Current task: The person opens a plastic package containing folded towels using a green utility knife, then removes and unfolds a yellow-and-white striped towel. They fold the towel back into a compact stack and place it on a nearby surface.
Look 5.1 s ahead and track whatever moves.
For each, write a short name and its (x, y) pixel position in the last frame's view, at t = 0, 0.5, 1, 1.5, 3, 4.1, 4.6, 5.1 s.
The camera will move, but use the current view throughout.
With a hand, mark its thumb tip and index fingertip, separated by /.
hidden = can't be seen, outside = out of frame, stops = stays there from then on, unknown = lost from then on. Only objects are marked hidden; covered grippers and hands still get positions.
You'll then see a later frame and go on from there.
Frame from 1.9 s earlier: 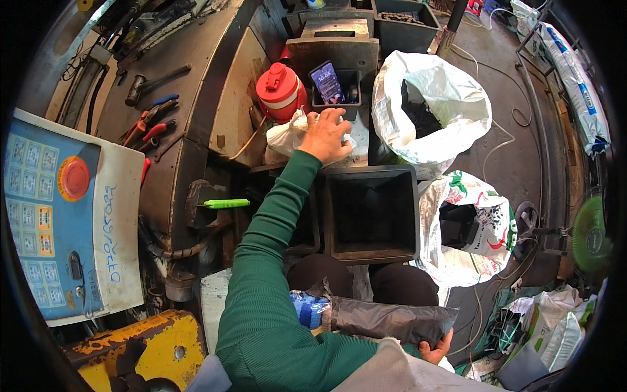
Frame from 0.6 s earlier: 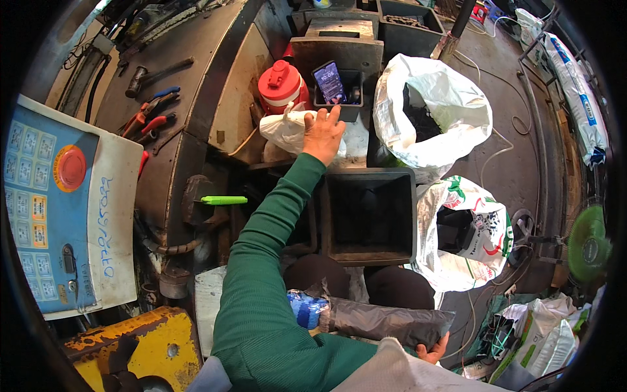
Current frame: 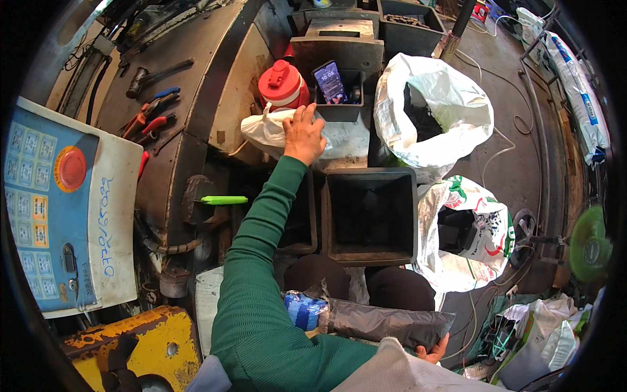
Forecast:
small white plastic bag: (274, 130) (287, 134) stops
gray plastic mailer bag: (388, 323) (386, 329) (365, 384) outside outside outside outside outside
clear plastic pack of colorful towels: (305, 311) (300, 313) (295, 331) (296, 346) (374, 364) (384, 341) (370, 370) (366, 382)
yellow striped towel: hidden hidden hidden hidden (331, 353) (328, 311) (332, 350) (324, 365)
left hand: (319, 137)/(320, 128) (327, 169)/(324, 153) (267, 287)/(298, 269) (292, 371)/(293, 352) outside (304, 351)/(293, 323) outside outside/(298, 382)
right hand: (414, 351)/(444, 326) (421, 347)/(436, 319) (437, 325)/(430, 323) (455, 328)/(449, 324) (452, 360)/(438, 340) (468, 338)/(462, 314) (474, 339)/(462, 321) (480, 372)/(468, 360)

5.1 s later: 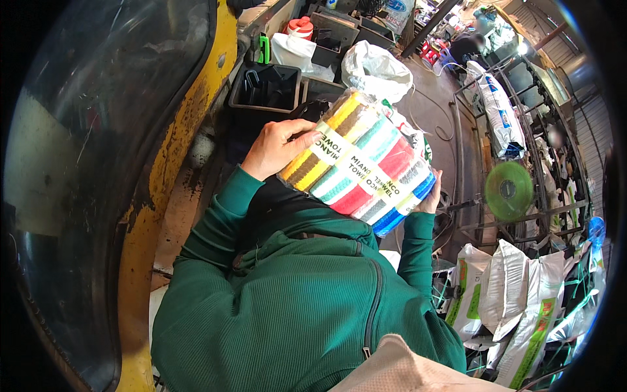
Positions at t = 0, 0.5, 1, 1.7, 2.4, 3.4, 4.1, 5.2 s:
gray plastic mailer bag: (394, 125) (394, 125) (394, 125) (379, 160) (404, 174) (434, 186) (436, 164) (410, 104)
clear plastic pack of colorful towels: (361, 163) (359, 166) (361, 165) (272, 72) (305, 129) (312, 139) (332, 157) (345, 160)
yellow striped towel: (324, 143) (319, 146) (309, 146) (181, 94) (240, 125) (268, 121) (291, 151) (316, 182)
left hand: (316, 142)/(317, 125) (338, 103)/(350, 93) (323, 125)/(325, 90) (203, 101)/(201, 79) (254, 135)/(255, 119) (279, 126)/(286, 121) (294, 125)/(272, 84) (348, 99)/(347, 99)
right hand: (443, 173)/(428, 162) (446, 170)/(436, 174) (448, 164)/(437, 172) (313, 157)/(337, 137) (362, 160)/(360, 147) (372, 168)/(374, 138) (382, 171)/(389, 153) (401, 155)/(407, 150)

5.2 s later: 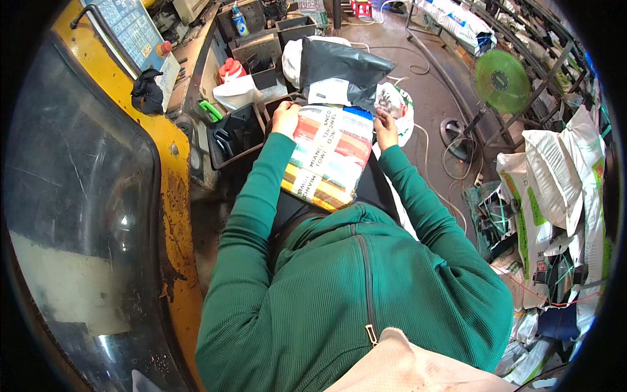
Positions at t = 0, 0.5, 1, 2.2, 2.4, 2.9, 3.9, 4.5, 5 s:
gray plastic mailer bag: (340, 74) (315, 102) (303, 109) (306, 137) (314, 125) (321, 132) (349, 115) (347, 114) (358, 111)
clear plastic pack of colorful towels: (328, 155) (305, 171) (301, 182) (324, 194) (344, 173) (345, 191) (340, 158) (338, 168) (328, 152)
yellow striped towel: (315, 188) (302, 202) (301, 204) (328, 212) (348, 185) (346, 203) (339, 169) (340, 176) (324, 159)
left hand: (296, 106)/(297, 104) (263, 131)/(259, 128) (263, 151)/(262, 149) (263, 176)/(262, 177) (280, 159)/(275, 151) (308, 178)/(310, 172) (304, 140)/(299, 132) (319, 168)/(312, 159) (313, 130)/(313, 120)
right hand: (373, 118)/(376, 111) (345, 145)/(346, 142) (341, 150)/(342, 146) (365, 176)/(355, 172) (397, 152)/(374, 154) (373, 173)/(368, 162) (370, 157)/(379, 148) (326, 135)/(324, 123) (324, 106)/(327, 109)

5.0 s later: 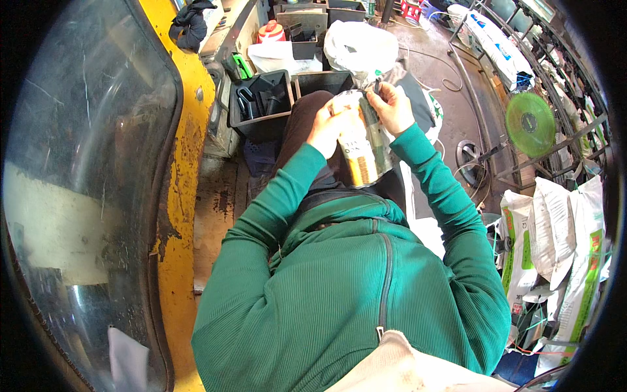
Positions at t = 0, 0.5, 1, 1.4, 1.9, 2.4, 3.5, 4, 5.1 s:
gray plastic mailer bag: (400, 108) (396, 159) (393, 163) (393, 162) (393, 162) (387, 162) (392, 157) (396, 158) (363, 104)
clear plastic pack of colorful towels: (359, 139) (337, 151) (337, 149) (340, 148) (336, 156) (338, 152) (326, 146) (347, 156) (312, 138)
yellow striped towel: (353, 145) (331, 150) (330, 148) (334, 146) (330, 158) (333, 154) (330, 149) (346, 158) (313, 136)
left hand: (350, 113)/(352, 103) (344, 109)/(345, 105) (351, 104)/(351, 105) (341, 92)/(343, 94) (339, 135)/(350, 123) (325, 139)/(340, 126) (310, 145)/(313, 139) (340, 156)/(345, 127) (305, 119)/(314, 116)
right hand: (367, 93)/(368, 97) (368, 119)/(375, 100) (366, 125)/(366, 107) (365, 122)/(363, 109) (356, 126)/(360, 110) (355, 125)/(360, 110) (366, 114)/(362, 111) (402, 114)/(395, 94) (344, 161)/(357, 140)

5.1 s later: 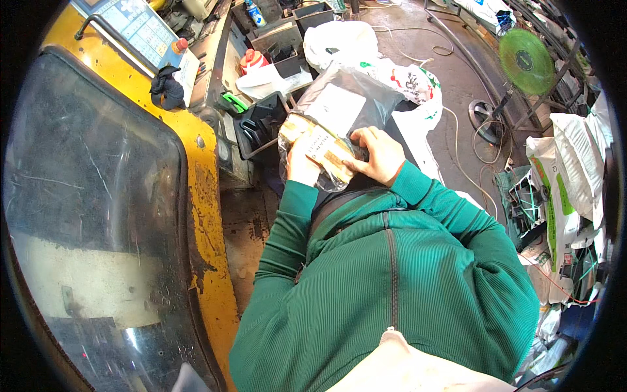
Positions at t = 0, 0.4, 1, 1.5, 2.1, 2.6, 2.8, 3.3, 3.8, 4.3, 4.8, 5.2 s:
gray plastic mailer bag: (348, 103) (358, 99) (355, 107) (354, 104) (369, 124) (372, 124) (388, 111) stops
clear plastic pack of colorful towels: (315, 149) (326, 145) (331, 154) (334, 153) (284, 159) stops
yellow striped towel: (316, 147) (322, 145) (325, 152) (328, 149) (320, 157) (278, 166) (301, 134) (391, 117) (392, 131) (381, 139) (382, 146) (381, 145)
left hand: (303, 134)/(312, 128) (301, 140)/(316, 128) (313, 142)/(325, 135) (317, 142)/(328, 134) (294, 138)/(320, 128) (247, 142)/(283, 132) (276, 112)/(293, 96) (375, 143)/(366, 120) (377, 143)/(371, 121) (374, 152)/(379, 132) (369, 155)/(373, 144) (367, 153)/(374, 144)
right hand: (349, 162)/(354, 139) (355, 148)/(355, 141) (364, 156)/(375, 151) (366, 143)/(372, 140) (345, 148)/(337, 136) (334, 147)/(322, 128) (344, 136)/(332, 101) (411, 110)/(380, 98) (409, 121)/(373, 127) (397, 124)/(374, 124) (390, 150)/(379, 133) (390, 128)/(373, 131)

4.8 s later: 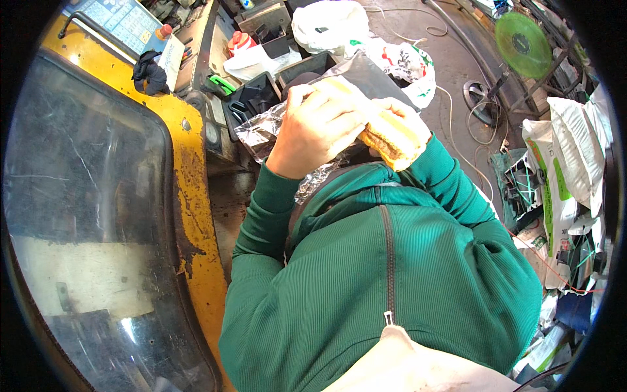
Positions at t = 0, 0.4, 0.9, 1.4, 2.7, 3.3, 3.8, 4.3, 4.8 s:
yellow striped towel: (370, 120) (369, 119) (373, 129) (371, 132) (357, 119) (358, 125) (360, 123) (364, 127) (374, 135)
left hand: (357, 129)/(361, 117) (355, 127)/(361, 117) (350, 114)/(354, 106) (363, 111)/(363, 101) (339, 116)/(339, 117) (342, 119)/(338, 119) (346, 109)/(341, 116) (354, 105)/(348, 106) (353, 128)/(344, 124)
right hand: (380, 124)/(367, 107) (379, 102)/(362, 105) (375, 107)/(358, 118) (370, 132)/(346, 100) (369, 132)/(356, 102) (373, 126)/(369, 108) (368, 143)/(358, 122) (370, 142)/(355, 115) (378, 134)/(362, 126)

